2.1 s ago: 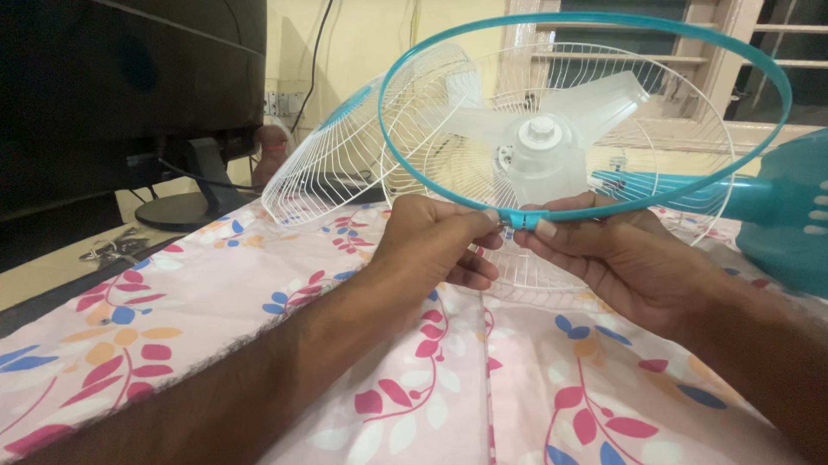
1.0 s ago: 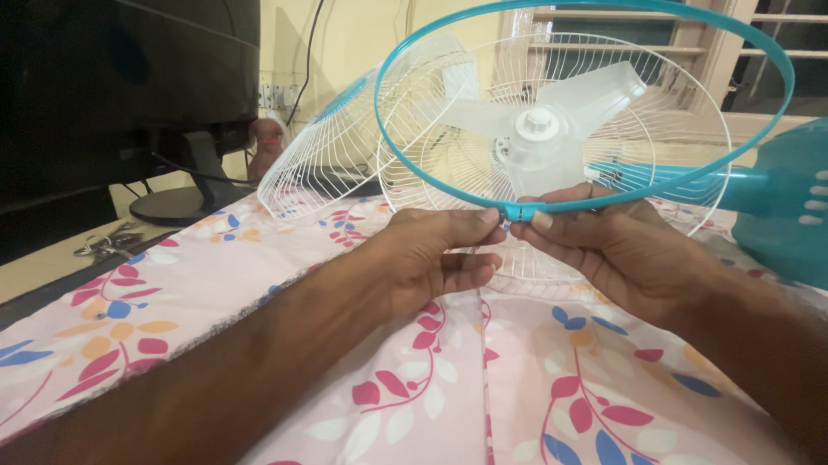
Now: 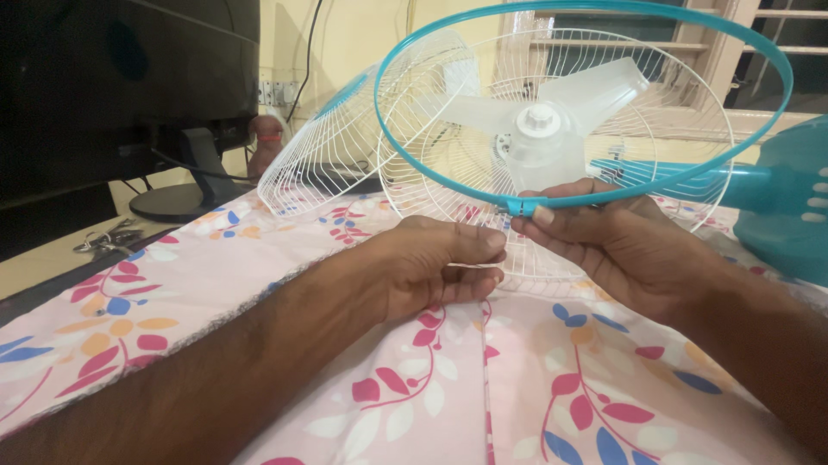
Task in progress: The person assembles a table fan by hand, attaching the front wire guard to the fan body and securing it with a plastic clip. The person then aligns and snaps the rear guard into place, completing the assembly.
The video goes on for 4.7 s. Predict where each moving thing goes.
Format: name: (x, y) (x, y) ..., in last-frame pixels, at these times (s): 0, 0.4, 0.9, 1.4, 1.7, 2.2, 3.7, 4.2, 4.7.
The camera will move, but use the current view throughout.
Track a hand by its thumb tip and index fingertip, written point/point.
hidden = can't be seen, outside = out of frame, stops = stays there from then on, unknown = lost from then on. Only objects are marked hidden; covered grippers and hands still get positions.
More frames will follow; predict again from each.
left hand: (504, 232)/(501, 246) (503, 228)/(504, 242) (496, 214)/(498, 237) (501, 230)/(501, 240) (494, 215)/(495, 236) (496, 210)/(494, 233) (503, 231)/(499, 239) stops

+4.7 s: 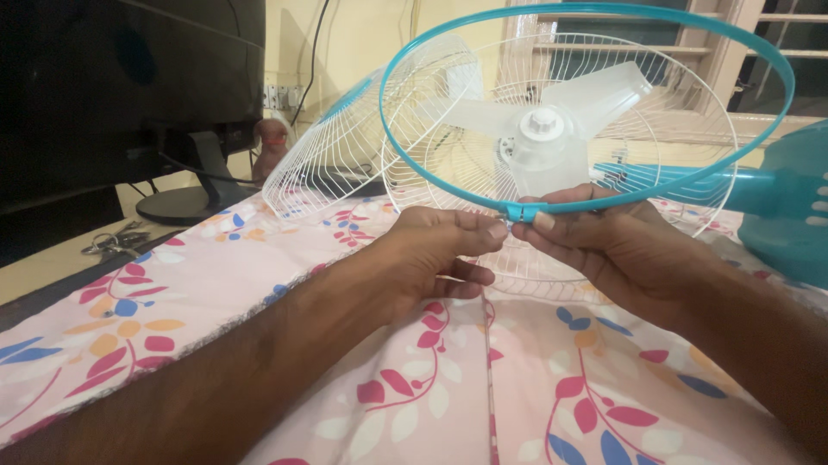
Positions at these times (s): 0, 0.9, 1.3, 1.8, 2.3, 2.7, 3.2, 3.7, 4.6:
teal plastic fan guard ring: (586, 108) (584, 111) (582, 112) (583, 110) (589, 109) (587, 111) (583, 109) (562, 117) (554, 121)
left hand: (504, 232)/(502, 239) (498, 220)/(497, 233) (501, 214)/(497, 235) (499, 211)/(498, 233) (503, 224)/(502, 235) (502, 215)/(502, 236) (497, 209)/(497, 230) (504, 223)/(506, 226) (493, 201)/(498, 211)
right hand: (546, 219)/(530, 213) (546, 219)/(528, 211) (547, 219)/(528, 210) (545, 220)/(528, 209) (547, 221)/(529, 210) (546, 220)/(530, 213) (547, 217)/(530, 209) (557, 193)/(543, 207) (565, 188)/(550, 210)

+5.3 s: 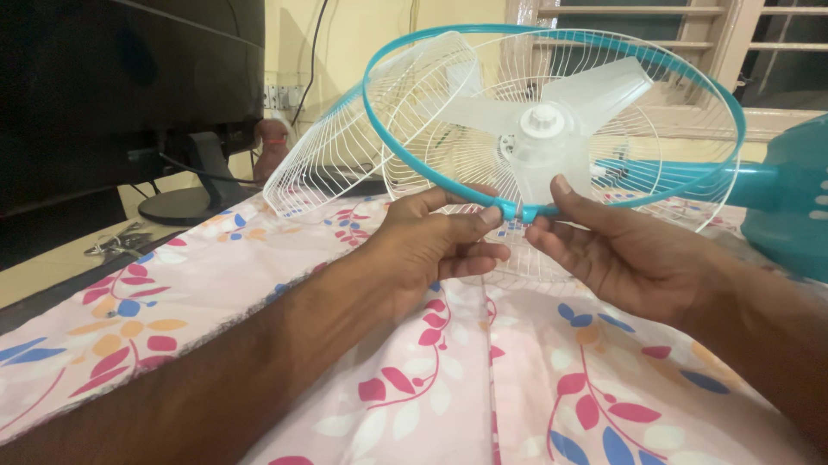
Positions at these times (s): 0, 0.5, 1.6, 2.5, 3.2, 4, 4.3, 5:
teal plastic fan guard ring: (554, 119) (546, 92) (508, 111) (514, 112) (554, 117) stops
left hand: (494, 211)/(494, 197) (496, 212)/(495, 194) (490, 187)/(492, 204) (502, 196)/(504, 200) (498, 206)/(503, 225) (501, 215)/(511, 227) (498, 216)/(509, 228) (484, 217)/(497, 201)
right hand: (562, 189)/(548, 211) (552, 199)/(538, 208) (546, 216)/(528, 198) (553, 215)/(537, 202) (549, 215)/(535, 203) (546, 217)/(532, 204) (546, 218)/(532, 205) (554, 228)/(540, 216)

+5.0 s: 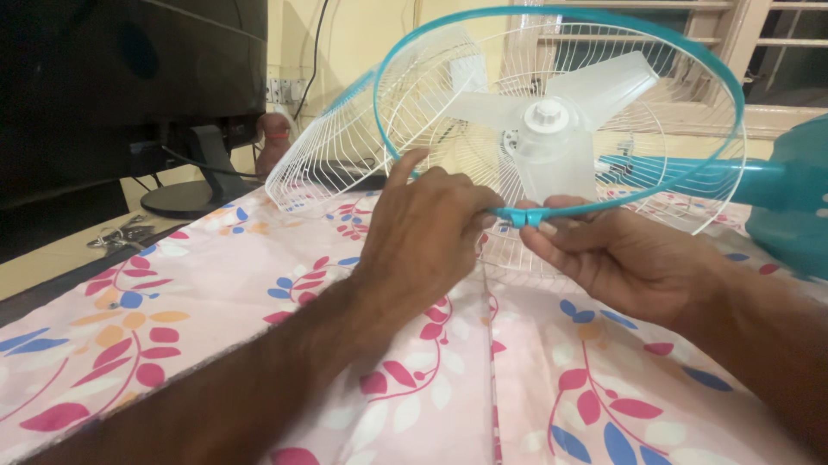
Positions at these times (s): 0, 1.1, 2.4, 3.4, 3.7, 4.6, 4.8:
teal plastic fan guard ring: (559, 112) (485, 116) (545, 131) stops
left hand: (487, 212)/(501, 196) (461, 229)/(516, 204) (465, 229)/(486, 186) (497, 247)/(498, 227) (502, 254)/(494, 235) (503, 251)/(504, 229) (506, 250)/(509, 221)
right hand: (558, 223)/(544, 211) (538, 229)/(542, 207) (532, 247)/(508, 219) (525, 246)/(512, 218) (527, 247)/(511, 221) (524, 244)/(519, 226) (528, 244)/(514, 219)

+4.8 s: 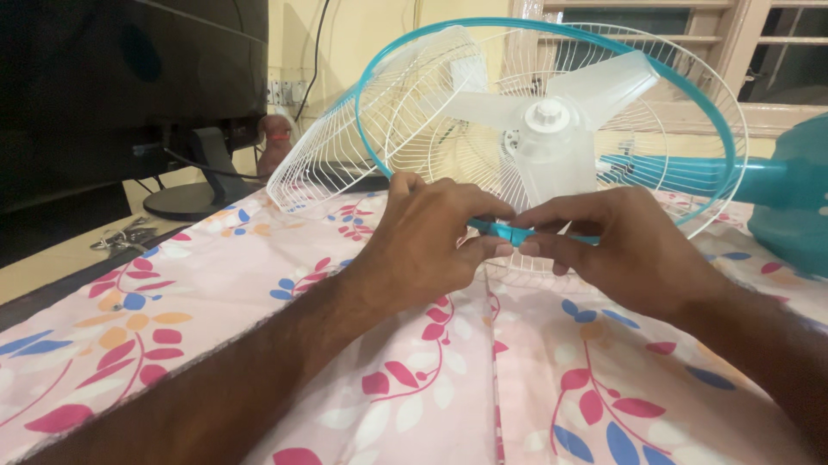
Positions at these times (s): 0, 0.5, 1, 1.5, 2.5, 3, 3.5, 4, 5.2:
left hand: (508, 251)/(511, 222) (489, 247)/(513, 219) (490, 252)/(519, 217) (456, 242)/(514, 160) (473, 237)/(500, 176) (471, 219)/(452, 229) (502, 229)/(475, 278) (499, 211)/(491, 246) (496, 230)/(488, 242)
right hand: (530, 245)/(515, 219) (528, 250)/(503, 222) (527, 247)/(515, 221) (519, 264)/(511, 239) (527, 255)/(497, 226) (525, 238)/(507, 212) (528, 234)/(511, 209) (533, 233)/(510, 205) (525, 234)/(509, 212)

